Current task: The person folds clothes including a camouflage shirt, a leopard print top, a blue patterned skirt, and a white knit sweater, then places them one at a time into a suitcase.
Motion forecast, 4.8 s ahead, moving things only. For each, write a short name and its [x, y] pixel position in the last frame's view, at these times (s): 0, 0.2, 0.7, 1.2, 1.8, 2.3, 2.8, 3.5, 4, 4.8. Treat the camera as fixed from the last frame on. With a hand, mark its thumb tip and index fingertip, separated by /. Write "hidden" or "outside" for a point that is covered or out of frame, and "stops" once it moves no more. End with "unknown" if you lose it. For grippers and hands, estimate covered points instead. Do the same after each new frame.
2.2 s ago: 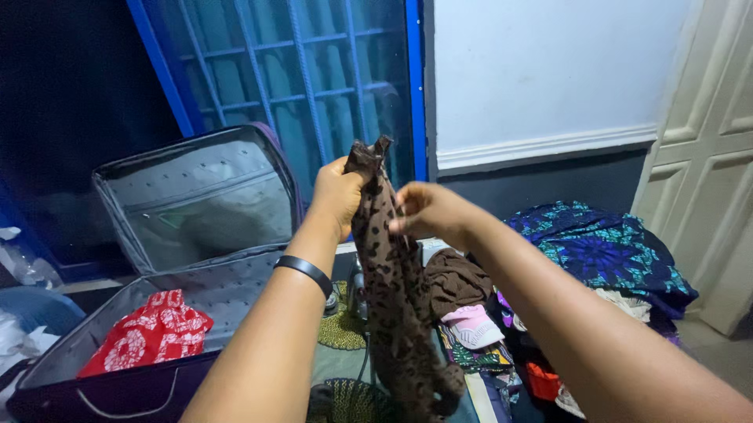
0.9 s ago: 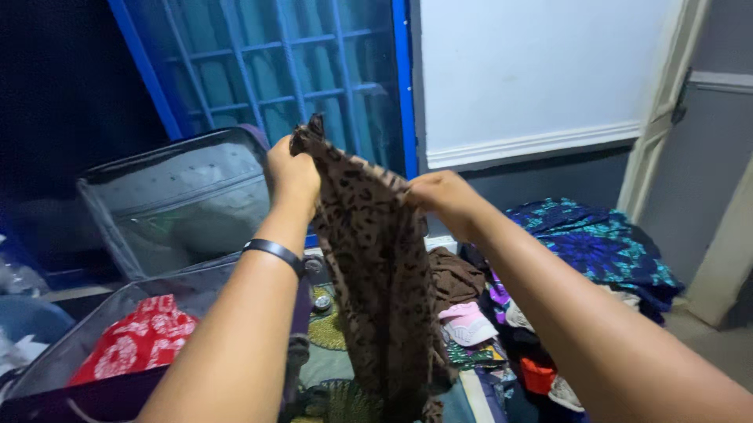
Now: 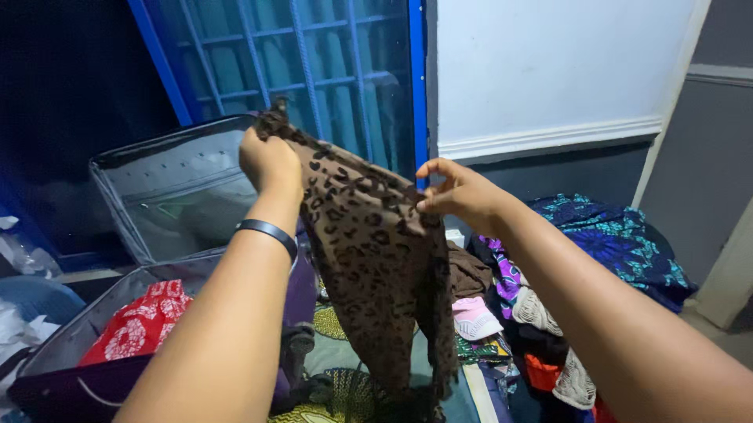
leopard print top: [376, 253] [383, 246] [393, 250] [400, 261] [431, 277] [408, 207] [419, 296] [418, 343] [418, 350] [417, 350]
left hand: [270, 137]/[274, 124] [270, 130]/[274, 122] [326, 118]/[336, 123] [377, 156]/[369, 161] [406, 186]/[404, 188] [396, 136]/[393, 136] [407, 265]/[407, 257] [394, 302]/[390, 293] [392, 331]/[392, 340] [398, 316]/[404, 324]
right hand: [423, 210]/[417, 192] [443, 198]/[441, 193] [379, 200]/[397, 199] [401, 156]/[396, 167] [421, 167]/[433, 159] [422, 132]/[435, 119] [425, 248]/[419, 234] [429, 293]/[423, 285] [432, 328]/[433, 323] [422, 320]/[421, 321]

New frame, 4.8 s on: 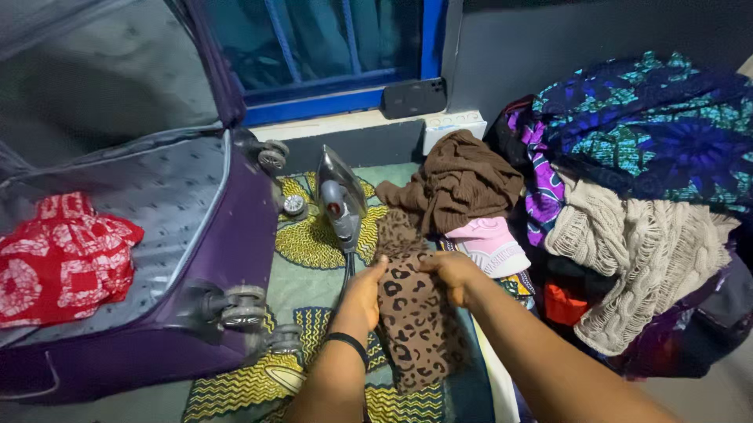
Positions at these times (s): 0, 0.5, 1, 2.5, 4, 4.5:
leopard print top: [412, 305] [401, 236] [407, 306] [411, 306] [94, 209] [172, 240]
left hand: [387, 261]/[395, 266] [377, 212]/[380, 225] [394, 325]/[389, 328] [401, 291]/[395, 280] [52, 186]/[62, 178] [159, 220]/[160, 219]
right hand: [421, 264]/[419, 264] [427, 207]/[421, 215] [429, 316]/[430, 309] [423, 293]/[423, 288] [102, 185]/[98, 173] [168, 221]/[173, 213]

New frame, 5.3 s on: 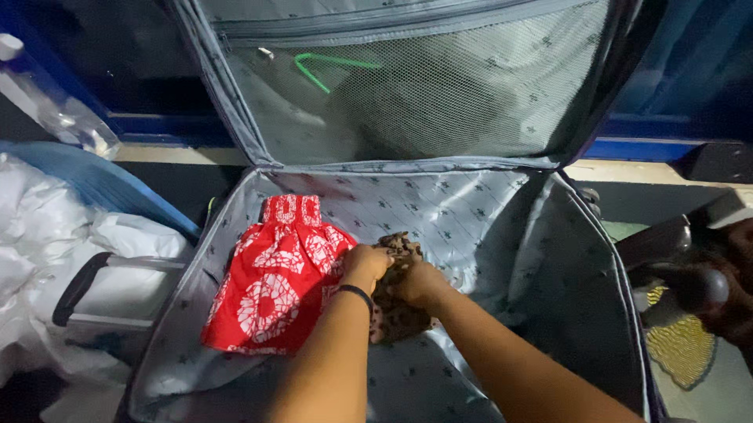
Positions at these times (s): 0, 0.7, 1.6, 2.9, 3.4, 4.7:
leopard print top: [394, 291] [389, 275] [384, 270] [401, 241] [388, 257] [440, 311]
left hand: [389, 262]/[381, 259] [383, 249]/[370, 234] [377, 255]/[364, 230] [385, 246]/[386, 225] [374, 271]/[371, 240] [520, 203]/[452, 178]
right hand: [393, 290]/[405, 269] [386, 264]/[391, 251] [401, 277]/[412, 264] [428, 237]/[442, 233] [406, 275]/[416, 242] [651, 290]/[660, 241]

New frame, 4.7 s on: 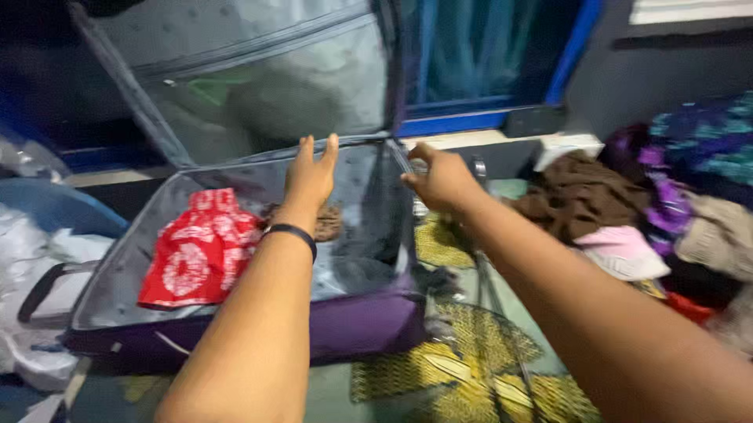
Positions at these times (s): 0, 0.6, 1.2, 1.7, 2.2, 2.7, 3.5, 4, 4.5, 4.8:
blue and teal patterned garment: [706, 141] [706, 141] [706, 141] [706, 141] [741, 178] outside [654, 188] [627, 189] [655, 237] [639, 261]
left hand: [335, 139]/[308, 135] [635, 159]/[582, 157] [733, 152]/[675, 151] [752, 152]/[697, 144] [740, 185]/[704, 184] outside [717, 90]/[718, 108] [653, 172]/[620, 183] outside outside
right hand: [405, 173]/[415, 149] outside outside outside outside outside [701, 214]/[694, 201] [713, 191]/[693, 181] [708, 252]/[677, 225] outside

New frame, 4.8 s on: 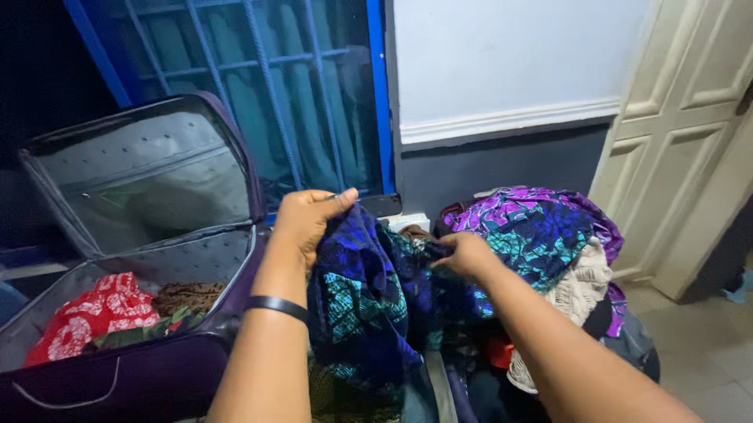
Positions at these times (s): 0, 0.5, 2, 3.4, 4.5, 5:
blue and teal patterned garment: [406, 282] [417, 288] [381, 190] [383, 257] [404, 241] [400, 251]
left hand: [354, 195]/[349, 208] [335, 216]/[331, 199] [199, 112]/[165, 110] [196, 151]/[205, 140] [242, 160]/[249, 180] [281, 124]/[285, 137]
right hand: [434, 271]/[440, 248] [525, 240]/[521, 234] [486, 47]/[485, 12] [501, 122]/[507, 118] [525, 99]/[520, 106] [465, 91]/[466, 93]

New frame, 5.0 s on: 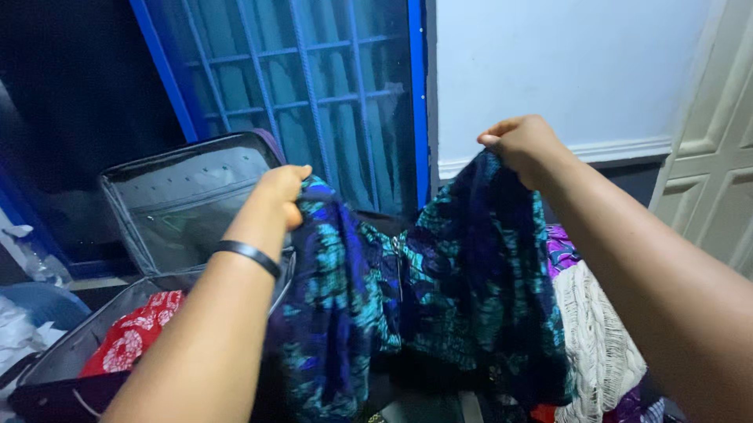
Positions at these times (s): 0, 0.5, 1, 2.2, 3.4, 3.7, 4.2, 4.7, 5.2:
blue and teal patterned garment: [418, 288] [437, 296] [431, 291] [423, 279] [423, 221] [440, 223] [457, 271] [441, 231] [440, 317]
left hand: [312, 165]/[315, 177] [373, 120]/[400, 159] [414, 175]/[392, 156] [349, 198]/[344, 192] [378, 175]/[373, 183] [395, 192]/[391, 194] [398, 216]/[397, 210] [377, 256]/[381, 241] [394, 396]/[386, 369]
right hand: [481, 140]/[482, 142] [388, 179]/[401, 162] [425, 167]/[393, 138] [442, 194]/[443, 167] [493, 144]/[479, 129] [503, 126]/[491, 109] [508, 151]/[496, 140] [505, 207]/[502, 190] [483, 339]/[474, 326]

